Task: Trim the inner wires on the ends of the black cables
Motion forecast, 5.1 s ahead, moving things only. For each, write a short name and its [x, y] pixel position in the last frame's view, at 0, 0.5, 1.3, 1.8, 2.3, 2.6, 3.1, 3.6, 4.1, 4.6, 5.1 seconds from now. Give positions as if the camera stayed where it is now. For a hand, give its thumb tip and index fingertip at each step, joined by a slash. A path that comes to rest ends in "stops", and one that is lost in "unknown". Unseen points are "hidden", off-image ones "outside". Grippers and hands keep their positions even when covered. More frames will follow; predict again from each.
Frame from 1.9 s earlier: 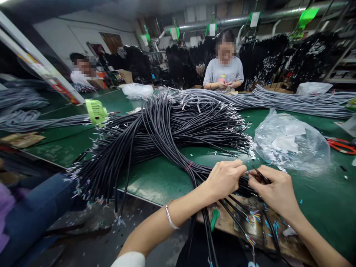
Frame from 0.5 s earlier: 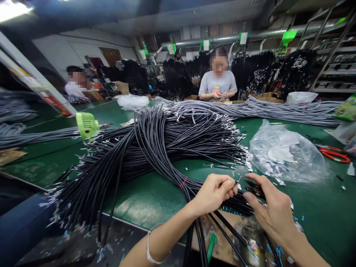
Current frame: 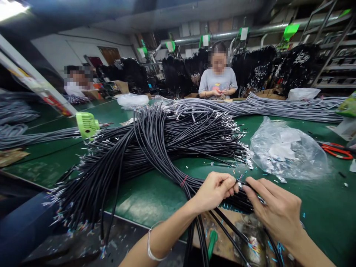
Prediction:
small black wire cutters: [260, 198] [265, 191] [264, 200] [264, 200] [265, 196] [265, 196] [270, 193] [260, 187] [266, 189] [263, 193] [266, 191]
black cable with exposed wires: [234, 183] [235, 186] [232, 184] [230, 185] [235, 183] [233, 180] [230, 185] [234, 188] [237, 189] stops
left hand: [240, 177]/[236, 194] [239, 185]/[244, 176] [231, 189]/[245, 195] [232, 189]/[246, 192] [235, 187]/[241, 178] [233, 183]/[235, 182] [238, 183]/[237, 193] [240, 190]/[241, 192] [241, 189]/[240, 203] [241, 190]/[241, 196] [241, 192]/[241, 201]
right hand: [247, 189]/[245, 182] [249, 184]/[245, 184] [246, 189]/[238, 184] [246, 189]/[237, 184] [246, 184]/[238, 180] [247, 185]/[240, 179] [249, 183]/[244, 179] [243, 188]/[247, 194] [259, 179]/[260, 185] [264, 187]/[256, 185] [245, 196]/[249, 200]

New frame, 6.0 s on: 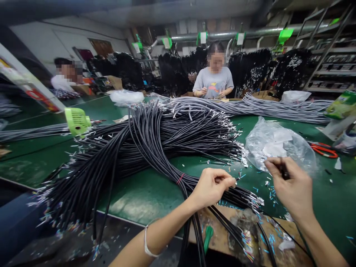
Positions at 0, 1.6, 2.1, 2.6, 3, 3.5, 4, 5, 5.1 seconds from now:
small black wire cutters: [284, 171] [275, 175] [275, 175] [275, 175] [275, 175] [283, 176] [270, 168] [266, 188] [265, 185]
black cable with exposed wires: [229, 179] hidden hidden [242, 181] [231, 177] [239, 182] [238, 183] stops
right hand: [266, 163]/[265, 165] [336, 169]/[324, 161] unknown

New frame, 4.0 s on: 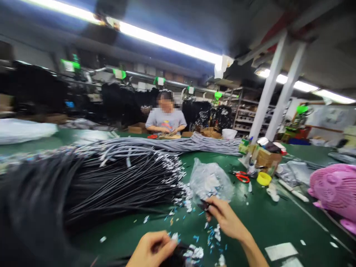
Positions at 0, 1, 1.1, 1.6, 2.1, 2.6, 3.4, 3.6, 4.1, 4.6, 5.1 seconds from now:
small black wire cutters: [207, 207] [201, 232] [201, 229] [203, 236] outside [210, 216] [218, 205] [206, 231] [203, 246] [201, 238] [200, 236]
black cable with exposed wires: [171, 240] [169, 244] [168, 243] [168, 241] [167, 246] [167, 239] [165, 245] [168, 241] [167, 240] [166, 238] [166, 236]
right hand: [210, 206]/[205, 210] [177, 235]/[179, 242] [176, 234]/[178, 244] [179, 237]/[176, 236] [181, 244]/[173, 244] [198, 220]/[190, 214] [211, 209]/[203, 196] [186, 228]/[181, 229] [180, 236]/[173, 234] [177, 236]/[172, 237] [176, 235]/[171, 235]

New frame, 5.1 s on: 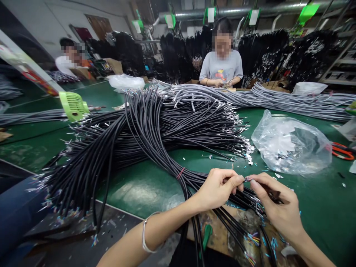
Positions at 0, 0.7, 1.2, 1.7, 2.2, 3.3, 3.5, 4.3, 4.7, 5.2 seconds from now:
small black wire cutters: [273, 195] [277, 193] [275, 192] [268, 195] [270, 196] [273, 191] [275, 188] [268, 195] [269, 199] [263, 197]
black cable with exposed wires: [240, 181] [240, 182] [239, 182] [238, 180] [240, 186] [241, 189] [240, 190] [235, 185] [237, 185] [237, 183]
left hand: [245, 177]/[242, 192] [246, 181]/[247, 189] [246, 181]/[246, 189] [245, 181]/[245, 185] [251, 190]/[244, 195] [256, 197]/[242, 195] [253, 197]/[240, 196] [239, 185]/[239, 189] [238, 185]/[238, 189] [234, 183]/[238, 185]
right hand: [251, 185]/[247, 183] [255, 182]/[249, 179] [253, 183]/[248, 179] [251, 187]/[249, 186] [254, 186]/[249, 187] [249, 186]/[247, 189] [252, 184]/[252, 197] [253, 191]/[243, 177] [250, 190]/[240, 182] [248, 189]/[240, 182]

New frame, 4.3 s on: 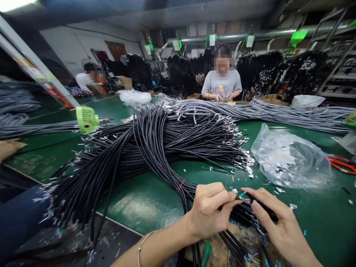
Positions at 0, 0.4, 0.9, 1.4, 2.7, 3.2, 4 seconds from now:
small black wire cutters: [266, 209] [267, 214] [263, 212] [263, 211] [275, 209] [266, 198] [279, 201]
left hand: [237, 198]/[237, 203] [236, 198]/[237, 202] [232, 196]/[237, 199] [232, 196]/[234, 201] [244, 203]/[241, 205] [243, 199]/[241, 202] [245, 202]/[242, 206]
right hand: [251, 205]/[242, 190] [249, 204]/[239, 196] [247, 203]/[239, 196] [247, 203]/[239, 196] [253, 199]/[254, 199] [247, 198]/[251, 200] [252, 197]/[254, 198]

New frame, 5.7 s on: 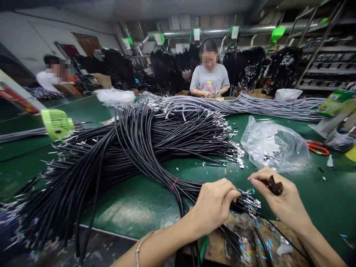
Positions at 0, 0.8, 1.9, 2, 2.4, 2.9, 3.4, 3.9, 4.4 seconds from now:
small black wire cutters: [274, 186] [269, 195] [266, 207] [266, 208] [266, 210] [271, 183] [272, 182] [260, 187] [267, 193]
black cable with exposed wires: [236, 193] [234, 191] [234, 191] [233, 192] [234, 196] [227, 234] hidden hidden hidden
black cable with exposed wires: hidden hidden hidden hidden hidden hidden [245, 210] [241, 209] [228, 184]
left hand: [236, 190]/[235, 202] [235, 185]/[226, 205] [236, 184]/[224, 203] [236, 184]/[224, 203] [238, 187]/[224, 205] [233, 212]/[232, 222] [247, 214]/[248, 210] [240, 212]/[244, 214] [232, 185]/[234, 168]
right hand: [251, 181]/[249, 185] [248, 191]/[242, 189] [245, 196]/[236, 189] [243, 198]/[236, 189] [248, 196]/[239, 194] [259, 176]/[253, 172] [258, 174]/[250, 172] [250, 183]/[244, 183] [250, 187]/[245, 185]

